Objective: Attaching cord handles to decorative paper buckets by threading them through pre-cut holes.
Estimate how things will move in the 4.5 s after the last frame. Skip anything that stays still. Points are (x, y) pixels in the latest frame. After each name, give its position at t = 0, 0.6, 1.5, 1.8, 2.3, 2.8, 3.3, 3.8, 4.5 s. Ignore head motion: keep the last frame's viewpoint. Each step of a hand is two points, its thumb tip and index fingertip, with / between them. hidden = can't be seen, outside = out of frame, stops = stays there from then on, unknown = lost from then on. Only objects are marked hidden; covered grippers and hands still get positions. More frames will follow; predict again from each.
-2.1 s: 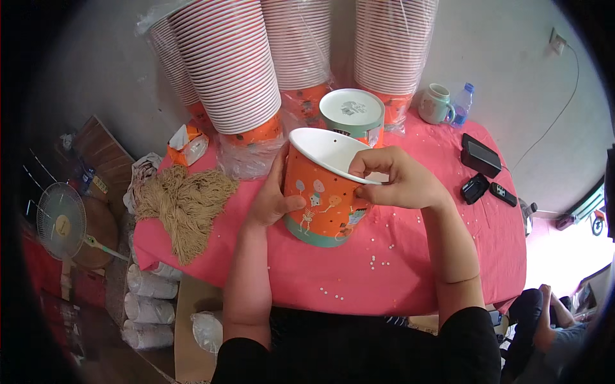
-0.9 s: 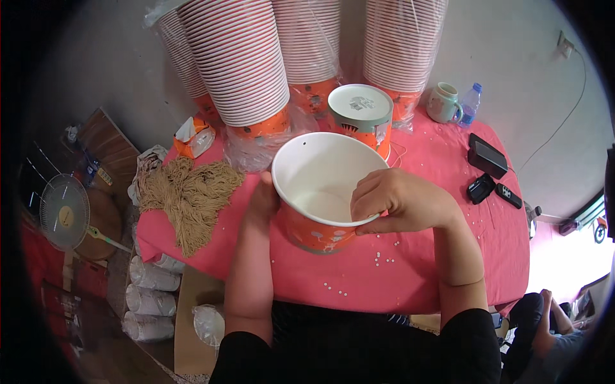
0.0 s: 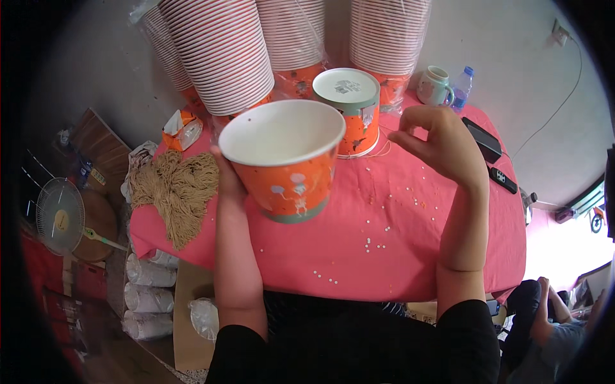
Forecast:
orange paper bucket with white interior: (284, 158) (304, 179) (331, 172) (333, 172) (331, 172) (334, 171) (335, 171) (338, 168) (344, 166)
single tan cord: hidden hidden hidden hidden (305, 220) (308, 211) (316, 203) (310, 190) (342, 184)
left hand: (210, 147)/(247, 127) (233, 149)/(279, 131) (214, 191)/(214, 186) (222, 195)/(222, 189) (302, 222)/(299, 218) (307, 217)/(291, 207) (313, 213)/(295, 209) (289, 216)/(283, 208) (251, 256)/(259, 248)
right hand: (403, 136)/(405, 134) (357, 178)/(350, 169) (323, 219)/(323, 207) (323, 221)/(321, 207) (329, 193)/(325, 190) (328, 195)/(323, 192) (321, 205)/(317, 204) (343, 170)/(339, 165) (469, 80)/(466, 76)

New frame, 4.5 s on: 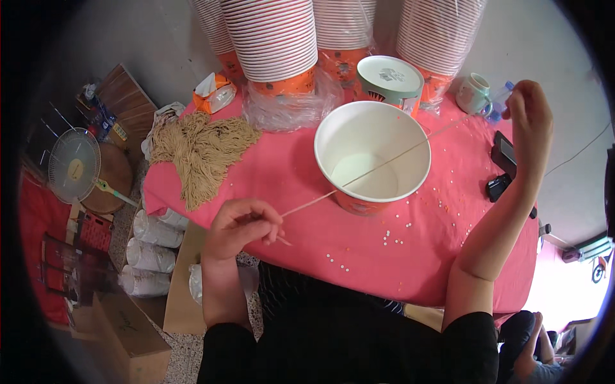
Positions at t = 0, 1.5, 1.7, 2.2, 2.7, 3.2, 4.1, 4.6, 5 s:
single tan cord: (378, 167) (348, 159) (344, 156) (357, 150) (348, 140) (348, 146) (361, 151) (359, 154) (356, 156)
left hand: (268, 226)/(277, 219) (347, 111)/(350, 101) (337, 123)/(337, 115) (351, 151)/(353, 147) (337, 132)/(344, 133) (342, 133)/(347, 134) (351, 150)/(350, 149) (356, 162)/(354, 154) (351, 161)/(348, 155)
right hand: (513, 92)/(511, 88) (377, 148)/(371, 142) (382, 142)/(371, 133) (366, 136)/(357, 122) (367, 151)/(370, 139) (364, 152)/(367, 139) (378, 146)/(380, 138) (369, 151)/(372, 144) (366, 152)/(371, 148)

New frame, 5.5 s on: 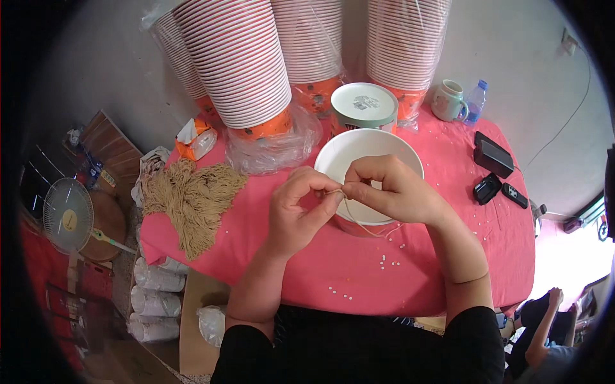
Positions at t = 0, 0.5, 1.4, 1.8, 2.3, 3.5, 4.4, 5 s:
left hand: (338, 197)/(333, 192) (322, 189)/(326, 186) (332, 194)/(333, 188) (331, 192)/(330, 186) (335, 188)/(338, 180) (333, 198)/(333, 191) (333, 198)/(332, 190) (337, 195)/(334, 193)
right hand: (347, 194)/(355, 196) (342, 195)/(345, 191) (347, 193)/(350, 187) (354, 188)/(353, 183) (359, 184)/(360, 180) (353, 193)/(357, 187) (356, 192)/(357, 188) (360, 189)/(360, 179)

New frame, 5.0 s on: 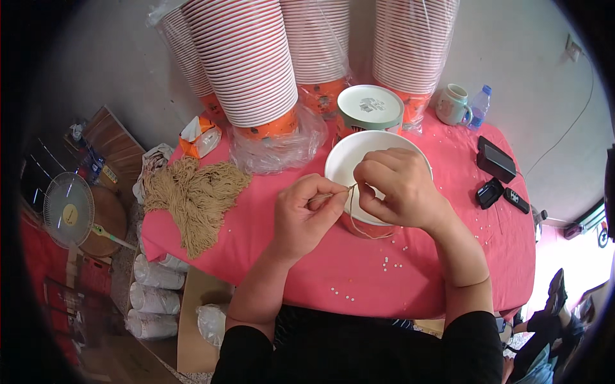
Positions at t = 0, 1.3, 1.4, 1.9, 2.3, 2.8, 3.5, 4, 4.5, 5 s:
orange paper bucket with white interior: (376, 184) (376, 184) (376, 184) (376, 184) (376, 184) (362, 177) (340, 172) stops
single tan cord: (352, 215) (344, 213) (345, 213) (403, 147) (394, 152) (378, 143) (378, 142) (352, 159) (376, 120) (380, 119)
left hand: (343, 196)/(339, 193) (335, 188)/(335, 184) (337, 189)/(335, 187) (338, 199)/(334, 193) (322, 189)/(324, 185) (316, 174)/(314, 167) (319, 211)/(326, 200) (336, 222)/(344, 213) (325, 208)/(326, 209) (328, 202)/(326, 204)
right hand: (366, 190)/(367, 180) (352, 194)/(355, 184) (357, 192)/(358, 181) (446, 118)/(452, 118) (439, 118)/(445, 118) (423, 136)/(420, 137) (408, 157)/(403, 146) (377, 172)/(374, 166) (422, 106)/(419, 101) (426, 103)/(421, 97)

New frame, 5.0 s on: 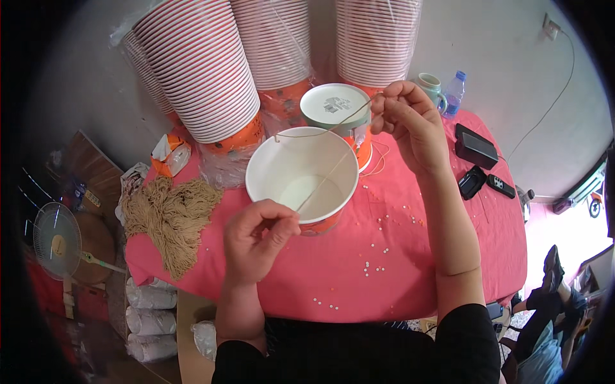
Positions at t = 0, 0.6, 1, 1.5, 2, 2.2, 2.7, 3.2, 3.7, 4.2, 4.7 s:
orange paper bucket with white interior: (304, 180) (304, 180) (304, 180) (301, 182) (304, 183) (313, 179) (322, 181) (327, 182) stops
single tan cord: (341, 123) (324, 138) (320, 142) (335, 198) (336, 195) (344, 143) (357, 143) (360, 146) stops
left hand: (293, 218)/(292, 220) (331, 231)/(323, 228) (323, 225)/(311, 223) (309, 217)/(299, 209) (324, 225)/(324, 217) (324, 232)/(327, 226) (325, 241)/(332, 236) (326, 236)/(331, 231) (326, 232)/(331, 224) (325, 225)/(324, 223) (328, 228)/(325, 229)
right hand: (392, 99)/(386, 93) (337, 249)/(310, 216) (333, 221)/(324, 213) (342, 203)/(338, 201) (347, 194)/(344, 190) (354, 207)/(353, 204) (351, 221)/(354, 219) (345, 227)/(346, 225) (345, 222)/(343, 222) (342, 220)/(340, 219) (348, 227)/(341, 221)

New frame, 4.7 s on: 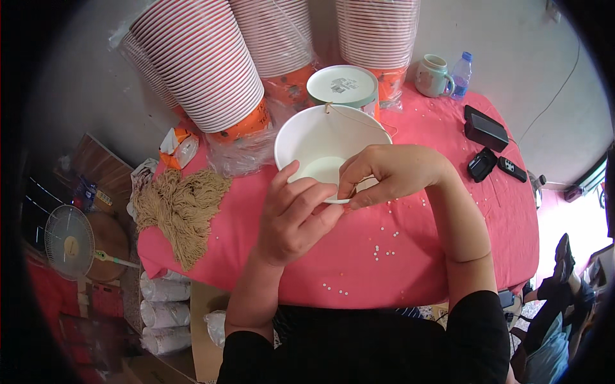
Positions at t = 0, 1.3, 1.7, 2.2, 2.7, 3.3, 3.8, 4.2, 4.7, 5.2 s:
single tan cord: (368, 125) (334, 185) (333, 159) (342, 154) (341, 151) (344, 145) (335, 190) (319, 207) (319, 200) (335, 184)
left hand: (335, 211)/(331, 212) (251, 204)/(255, 201) (277, 202)/(268, 161) (305, 211)/(287, 158) (307, 219)/(288, 163) (316, 215)/(297, 176) (305, 198)/(306, 197) (311, 202)/(312, 201) (309, 201)/(308, 199) (320, 186)/(316, 182)
right hand: (355, 209)/(348, 204) (357, 159)/(345, 153) (322, 200)/(299, 182) (323, 218)/(315, 207) (324, 219)/(313, 211) (323, 217)/(315, 202) (343, 169)/(342, 158) (333, 199)/(327, 190) (341, 188)/(341, 183) (352, 180)/(336, 172)

